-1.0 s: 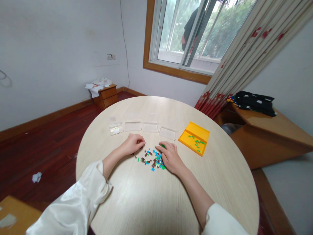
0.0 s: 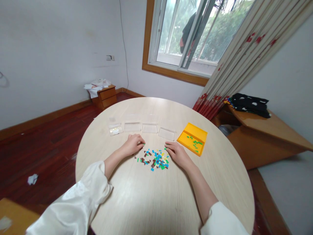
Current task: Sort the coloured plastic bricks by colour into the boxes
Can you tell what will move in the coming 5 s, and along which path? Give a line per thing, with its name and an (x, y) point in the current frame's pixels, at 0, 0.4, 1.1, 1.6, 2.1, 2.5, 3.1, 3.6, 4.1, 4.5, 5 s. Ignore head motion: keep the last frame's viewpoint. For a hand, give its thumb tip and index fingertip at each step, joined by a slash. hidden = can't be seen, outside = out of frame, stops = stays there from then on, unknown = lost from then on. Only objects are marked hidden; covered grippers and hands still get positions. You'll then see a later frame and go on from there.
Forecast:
bunch of green bricks: (166, 148) (166, 148) (172, 144) (191, 137) stops
small green brick: hidden hidden hidden hidden (155, 148) (178, 140) hidden hidden hidden hidden hidden
left hand: (143, 145)/(144, 146) (143, 144)/(144, 147) (144, 143)/(145, 145) (145, 143)/(146, 144) (155, 148)/(154, 149) (148, 143)/(148, 145) (144, 159)/(147, 163) (142, 155)/(146, 160) (142, 163)/(143, 165) (140, 162)/(141, 165) (136, 160)/(142, 162)
right hand: (167, 149)/(163, 147) (167, 147)/(165, 148) (173, 144)/(170, 144) (194, 140)/(191, 137) (157, 150)/(152, 148) (179, 142)/(176, 142) (184, 144)/(181, 140) (179, 146)/(174, 145) (169, 157)/(164, 159) (168, 157)/(162, 159) (168, 162)/(163, 159)

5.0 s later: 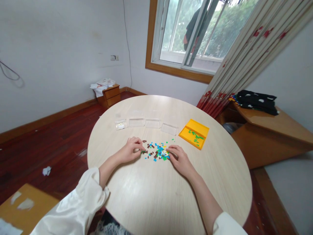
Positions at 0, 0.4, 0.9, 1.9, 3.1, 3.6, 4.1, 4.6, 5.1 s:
left hand: (140, 151)/(146, 152) (137, 156)/(146, 156) (140, 153)/(145, 153) (139, 150)/(144, 150) (139, 152)/(145, 151) (141, 153)/(149, 148) (144, 147)/(150, 147) (146, 150)/(151, 151) (147, 152)/(151, 152)
right hand: (170, 154)/(165, 151) (170, 155)/(165, 152) (169, 155)/(164, 152) (167, 155)/(162, 151) (167, 155)/(162, 151) (168, 153)/(163, 148) (166, 151)/(162, 145) (167, 152)/(162, 150) (167, 153)/(161, 149)

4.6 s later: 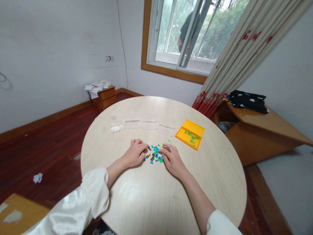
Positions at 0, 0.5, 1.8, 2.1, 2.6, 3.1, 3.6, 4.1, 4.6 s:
left hand: (142, 153)/(147, 153) (143, 155)/(147, 155) (152, 153)/(156, 152) (156, 153)/(159, 153) (154, 151)/(157, 155) (144, 143)/(146, 148) (143, 143)/(145, 147) (143, 144)/(146, 147) (150, 152)/(156, 152)
right hand: (164, 154)/(158, 153) (163, 155)/(158, 151) (162, 153)/(157, 148) (164, 153)/(158, 148) (163, 152)/(159, 146) (169, 153)/(161, 152) (169, 153)/(163, 150) (166, 153)/(159, 147) (164, 152)/(158, 148)

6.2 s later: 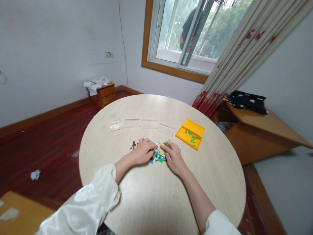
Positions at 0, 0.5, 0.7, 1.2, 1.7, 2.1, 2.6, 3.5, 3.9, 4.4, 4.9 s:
left hand: (151, 151)/(154, 155) (149, 148)/(153, 152) (148, 146)/(150, 150) (143, 142)/(145, 144) (144, 145)/(148, 146) (141, 139)/(143, 143) (141, 140)/(143, 144) (137, 138)/(140, 140) (134, 137)/(136, 139) (135, 140)/(137, 143) (136, 140)/(137, 143)
right hand: (168, 153)/(160, 147) (165, 153)/(157, 149) (167, 153)/(159, 150) (166, 154)/(158, 152) (166, 153)/(158, 149) (166, 152)/(158, 148) (167, 146)/(161, 145) (176, 145)/(171, 140) (174, 145)/(169, 141) stops

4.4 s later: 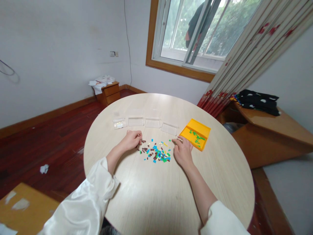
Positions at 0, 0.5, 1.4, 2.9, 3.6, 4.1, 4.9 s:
left hand: (139, 139)/(140, 141) (139, 139)/(140, 141) (140, 139)/(143, 142) (144, 141)/(150, 140) (146, 140)/(150, 141) (143, 140)/(148, 142) (143, 140)/(149, 141)
right hand: (177, 146)/(172, 141) (177, 146)/(172, 141) (175, 146)/(170, 141) (157, 146)/(153, 144) (158, 142)/(156, 139) (181, 138)/(175, 140) (174, 149)/(167, 152)

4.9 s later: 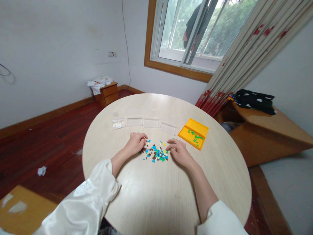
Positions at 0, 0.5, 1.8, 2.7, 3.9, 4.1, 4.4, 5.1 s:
small green brick: hidden hidden (165, 152) (168, 148) (175, 146) stops
small green brick: hidden hidden hidden hidden (166, 154) (166, 154) (166, 151) (176, 150)
right hand: (172, 149)/(166, 151) (175, 152)/(168, 154) (168, 152)/(162, 154) (174, 148)/(167, 149) (180, 152)/(173, 154) (177, 155)/(168, 153) (175, 156)/(165, 152) (182, 154)/(175, 151)

